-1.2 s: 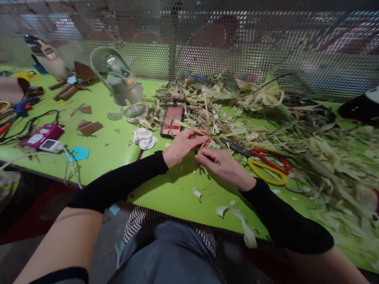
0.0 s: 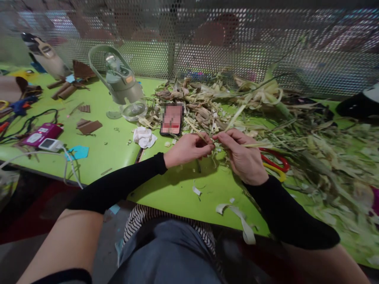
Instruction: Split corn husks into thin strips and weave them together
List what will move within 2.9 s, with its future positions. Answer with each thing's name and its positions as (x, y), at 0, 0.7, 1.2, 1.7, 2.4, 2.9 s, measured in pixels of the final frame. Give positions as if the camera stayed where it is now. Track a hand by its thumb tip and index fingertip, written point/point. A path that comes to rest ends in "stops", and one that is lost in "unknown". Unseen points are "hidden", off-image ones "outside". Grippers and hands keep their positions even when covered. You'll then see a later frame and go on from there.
left hand: (215, 147)/(209, 150) (210, 135)/(208, 140) (211, 135)/(204, 140) (209, 131)/(202, 136) (203, 129)/(200, 131) (202, 137)/(206, 136)
right hand: (215, 132)/(215, 142) (209, 135)/(207, 140) (206, 139)/(206, 147) (214, 132)/(204, 139) (205, 137)/(207, 139) (209, 137)/(212, 139)

